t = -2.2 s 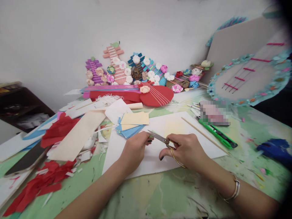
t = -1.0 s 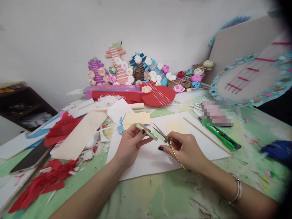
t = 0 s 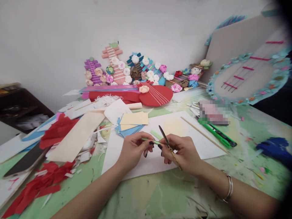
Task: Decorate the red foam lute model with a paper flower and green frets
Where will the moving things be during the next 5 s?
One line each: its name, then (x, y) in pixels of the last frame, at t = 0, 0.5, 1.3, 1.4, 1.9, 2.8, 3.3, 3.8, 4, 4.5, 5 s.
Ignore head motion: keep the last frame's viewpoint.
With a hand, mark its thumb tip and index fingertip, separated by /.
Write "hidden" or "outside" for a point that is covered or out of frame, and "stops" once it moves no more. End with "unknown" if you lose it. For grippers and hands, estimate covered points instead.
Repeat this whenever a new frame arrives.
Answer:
gold-handled scissors: (170, 148) (169, 145) (164, 144) stops
light green strip: (151, 141) (153, 139) (142, 132) (142, 132) (142, 132) (143, 132) (142, 132) (143, 132) (142, 132) (145, 136) (146, 136)
left hand: (155, 140)/(155, 142) (155, 139)/(154, 138) (142, 131)/(137, 127) (141, 131)/(137, 127) (142, 131)/(139, 127) (142, 131)/(139, 128) (142, 131)/(139, 128) (143, 131)/(139, 128) (143, 131)/(139, 128) (146, 132)/(141, 131) (145, 133)/(141, 131)
right hand: (161, 148)/(160, 149) (161, 146)/(162, 147) (156, 156)/(165, 149) (156, 156)/(165, 148) (157, 155)/(165, 149) (157, 154)/(166, 148) (157, 154)/(165, 148) (157, 154)/(167, 148) (157, 154)/(166, 148) (157, 156)/(168, 151) (156, 157)/(169, 152)

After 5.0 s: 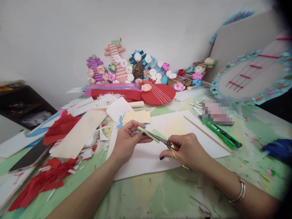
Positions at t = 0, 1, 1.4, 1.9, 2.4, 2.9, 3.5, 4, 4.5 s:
gold-handled scissors: (169, 144) (166, 145) (167, 145) (167, 145) (168, 145) (174, 130) (170, 135) (168, 138) (167, 139)
light green strip: (148, 134) (154, 139) (154, 140) (155, 140) (156, 140) (154, 133) (154, 137) (153, 136) (148, 131)
left hand: (148, 132)/(144, 129) (154, 136)/(150, 129) (156, 136)/(150, 128) (157, 138)/(152, 129) (157, 139)/(152, 129) (152, 133)/(147, 126) (156, 136)/(151, 134) (156, 137)/(153, 133) (148, 130)/(147, 127)
right hand: (159, 156)/(172, 151) (157, 157)/(170, 152) (157, 158)/(170, 152) (157, 158)/(169, 152) (156, 160)/(169, 153) (169, 133)/(172, 129) (163, 142)/(164, 134) (163, 145)/(163, 135) (160, 151)/(166, 145)

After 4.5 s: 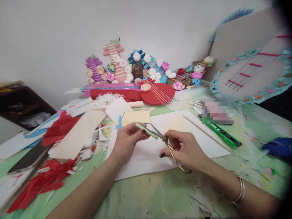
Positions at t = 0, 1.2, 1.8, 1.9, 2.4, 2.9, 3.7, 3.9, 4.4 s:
left hand: (147, 130)/(146, 127) (148, 134)/(143, 131) (147, 132)/(143, 130) (150, 136)/(147, 132) (146, 129)/(144, 125) (148, 130)/(146, 125) (149, 132)/(146, 128) (147, 132)/(145, 128) (146, 132)/(145, 128)
right hand: (159, 151)/(165, 145) (157, 158)/(167, 153) (159, 149)/(165, 145) (161, 144)/(163, 144) (162, 145)/(167, 142) (160, 150)/(167, 146) (158, 156)/(168, 153) (159, 156)/(169, 152) (160, 158)/(170, 152)

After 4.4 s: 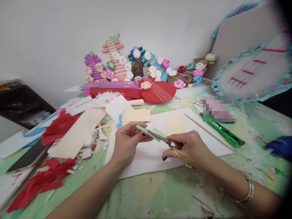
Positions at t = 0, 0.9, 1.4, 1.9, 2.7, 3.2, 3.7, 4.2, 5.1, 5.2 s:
gold-handled scissors: (169, 142) (169, 142) (169, 141) (169, 142) (169, 142) (168, 142) (168, 143) (168, 143) (174, 132) (174, 131)
light green strip: (148, 133) (146, 130) (147, 130) (148, 132) (151, 134) (152, 134) (155, 137) (157, 139) (148, 130) (147, 128)
left hand: (147, 131)/(146, 127) (146, 129)/(144, 125) (147, 129)/(145, 124) (148, 130)/(147, 126) (151, 133)/(150, 123) (151, 133)/(150, 122) (154, 134)/(153, 124) (156, 136)/(155, 124) (149, 127)/(144, 127) (148, 127)/(144, 127)
right hand: (161, 157)/(171, 151) (161, 157)/(172, 150) (160, 155)/(171, 150) (159, 157)/(173, 152) (158, 156)/(172, 153) (158, 156)/(172, 152) (158, 157)/(168, 152) (158, 157)/(168, 152) (174, 135)/(172, 130) (175, 134)/(172, 132)

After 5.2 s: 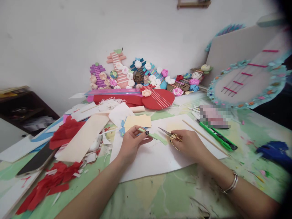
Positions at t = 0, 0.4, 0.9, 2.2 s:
light green strip: (148, 133) (149, 134) (154, 142) (135, 128)
left hand: (149, 132)/(145, 132) (150, 133)/(145, 134) (156, 143)/(150, 142) (137, 124)/(139, 119)
right hand: (174, 139)/(171, 137) (172, 134)/(168, 131) (163, 146)/(160, 145) unknown

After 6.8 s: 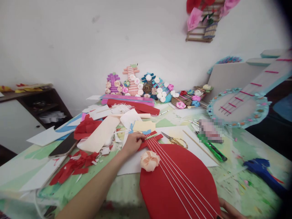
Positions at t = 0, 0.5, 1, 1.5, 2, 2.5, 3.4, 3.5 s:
gold-handled scissors: (174, 140) (174, 140) (174, 140) (174, 140) (174, 140) (175, 140) (180, 131) (181, 130)
light green strip: (152, 136) (153, 135) (152, 135) (152, 135) (152, 135) (151, 135) (153, 132) (156, 129)
left hand: (138, 140)/(147, 139) (145, 139)/(148, 139) (144, 138)/(147, 139) (144, 138)/(147, 139) (145, 139)/(147, 139) (145, 139)/(146, 139) (149, 134)/(150, 135) (152, 131)/(152, 132)

